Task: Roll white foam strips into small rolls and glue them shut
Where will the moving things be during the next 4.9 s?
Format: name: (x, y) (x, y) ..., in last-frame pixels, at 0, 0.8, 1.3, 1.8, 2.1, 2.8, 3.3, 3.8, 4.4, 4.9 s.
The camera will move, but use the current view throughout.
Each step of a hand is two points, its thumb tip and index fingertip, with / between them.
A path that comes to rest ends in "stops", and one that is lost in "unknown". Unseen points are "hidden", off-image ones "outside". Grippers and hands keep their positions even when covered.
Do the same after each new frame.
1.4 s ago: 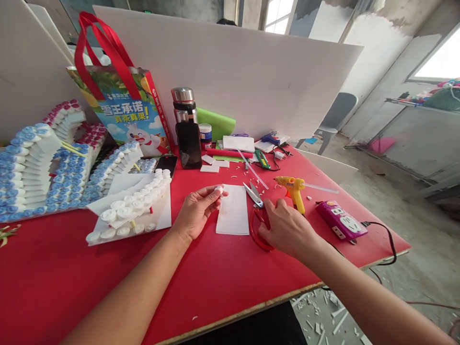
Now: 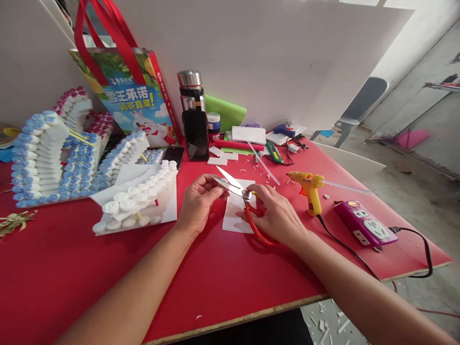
red and yellow handled scissors: (245, 196) (246, 198) (258, 190) (249, 195) stops
right hand: (243, 211)/(248, 194) (245, 211)/(248, 198) (250, 205)/(255, 188) (244, 213)/(248, 189) (244, 212)/(248, 191) (246, 212)/(248, 194) (249, 208)/(253, 193) stops

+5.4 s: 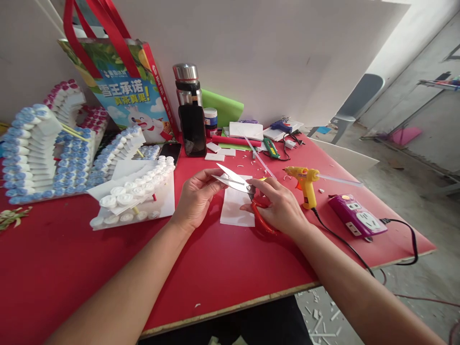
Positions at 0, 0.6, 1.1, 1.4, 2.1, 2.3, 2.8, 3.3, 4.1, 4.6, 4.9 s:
red and yellow handled scissors: (250, 190) (250, 190) (260, 183) (260, 183) (249, 188) (250, 188) (249, 190) (249, 190) (258, 184) (249, 187) (249, 190)
right hand: (244, 206)/(249, 183) (245, 204)/(248, 185) (252, 193)/(258, 184) (257, 189)/(261, 183) (243, 208)/(248, 183) (242, 207)/(246, 185) (242, 206)/(246, 189) (242, 205)/(248, 192) (247, 197)/(252, 180) (240, 204)/(246, 187) (241, 206)/(246, 189)

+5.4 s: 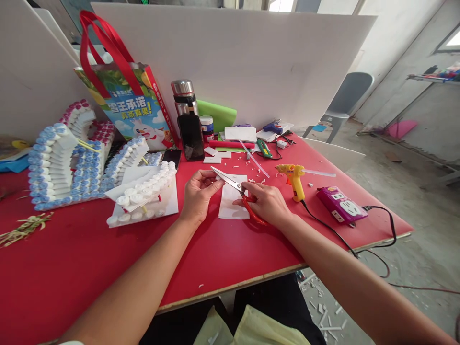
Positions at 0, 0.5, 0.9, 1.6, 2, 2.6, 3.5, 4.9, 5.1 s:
red and yellow handled scissors: (241, 188) (261, 179) (260, 182) (260, 203) stops
small white foam roll: (218, 177) (207, 174) (206, 178) (205, 184) hidden hidden hidden hidden hidden
white foam sheet: (233, 199) (233, 199) (233, 199) (232, 189) (226, 180) (228, 186) (214, 178) (225, 190) (223, 193)
left hand: (224, 181)/(216, 175) (212, 175)/(213, 170) (197, 184)/(204, 180) (195, 171)/(199, 163) (227, 183)/(222, 178) (225, 181)/(230, 184) (196, 171)/(198, 170) (214, 174)/(212, 168) (218, 178)/(216, 177)
right hand: (237, 200)/(241, 189) (262, 188)/(266, 182) (263, 190)/(268, 189) (230, 187)/(238, 194) (229, 172)/(231, 181) (228, 176)/(232, 179) (264, 157)/(259, 153) (232, 178)/(231, 175) (234, 175)/(233, 172)

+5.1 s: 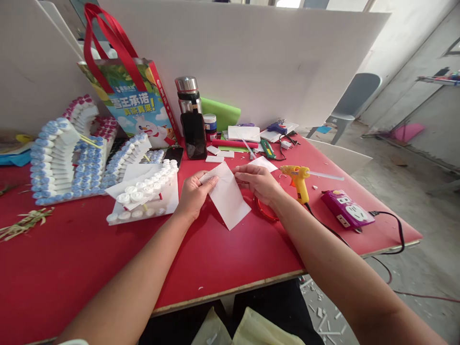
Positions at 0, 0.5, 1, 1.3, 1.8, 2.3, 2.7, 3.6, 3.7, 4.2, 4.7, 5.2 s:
white foam sheet: (226, 194) (226, 193) (231, 194) (233, 194) (239, 192) (241, 197) (241, 195) (236, 192) (238, 193) (244, 213) (249, 212) (252, 208)
left hand: (220, 177)/(219, 176) (218, 177)/(216, 175) (223, 179)/(223, 176) (222, 180)/(224, 179) (217, 180)/(221, 178) (224, 182)/(230, 181) (228, 184)/(229, 188) (213, 182)/(216, 177) (210, 181)/(213, 178) (222, 193)/(225, 198) (222, 191)/(222, 199) (223, 183)/(223, 184)
right hand: (237, 175)/(236, 172) (242, 169)/(245, 167) (229, 184)/(233, 185) (232, 183)/(231, 179) (238, 178)/(235, 175) (240, 182)/(233, 182) (236, 178)/(232, 178) (238, 184)/(242, 179) (244, 181)/(246, 178) (226, 180)/(222, 195) (227, 184)/(223, 194) (226, 193)/(234, 200)

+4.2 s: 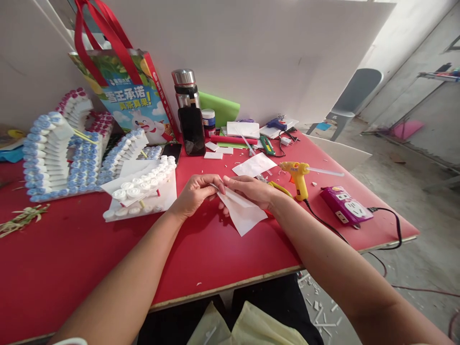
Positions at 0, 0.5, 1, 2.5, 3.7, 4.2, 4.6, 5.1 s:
white foam sheet: (242, 210) (247, 208) (251, 205) (252, 204) (253, 208) (251, 205) (243, 204) (240, 206)
left hand: (220, 189)/(223, 195) (220, 187)/(220, 195) (221, 180)/(222, 181) (224, 181)/(225, 177) (220, 182)/(224, 195) (225, 182)/(224, 192) (224, 185)/(221, 194) (220, 190)/(221, 193)
right hand: (224, 177)/(220, 192) (225, 181)/(221, 191) (224, 189)/(232, 196) (230, 184)/(233, 189) (232, 186)/(234, 193) (231, 181)/(232, 185) (229, 185)/(231, 190) (228, 183)/(232, 189)

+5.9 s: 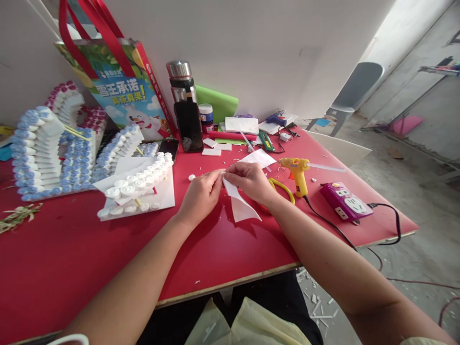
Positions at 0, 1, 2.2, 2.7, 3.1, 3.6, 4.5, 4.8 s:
white foam sheet: (240, 201) (230, 204) (242, 196) (244, 188) (247, 191) (243, 196) (241, 199) (241, 199)
right hand: (226, 176)/(227, 179) (227, 179)/(230, 183) (229, 167)/(222, 178) (227, 166)/(226, 179) (226, 169)/(227, 178) (222, 179)/(230, 181) stops

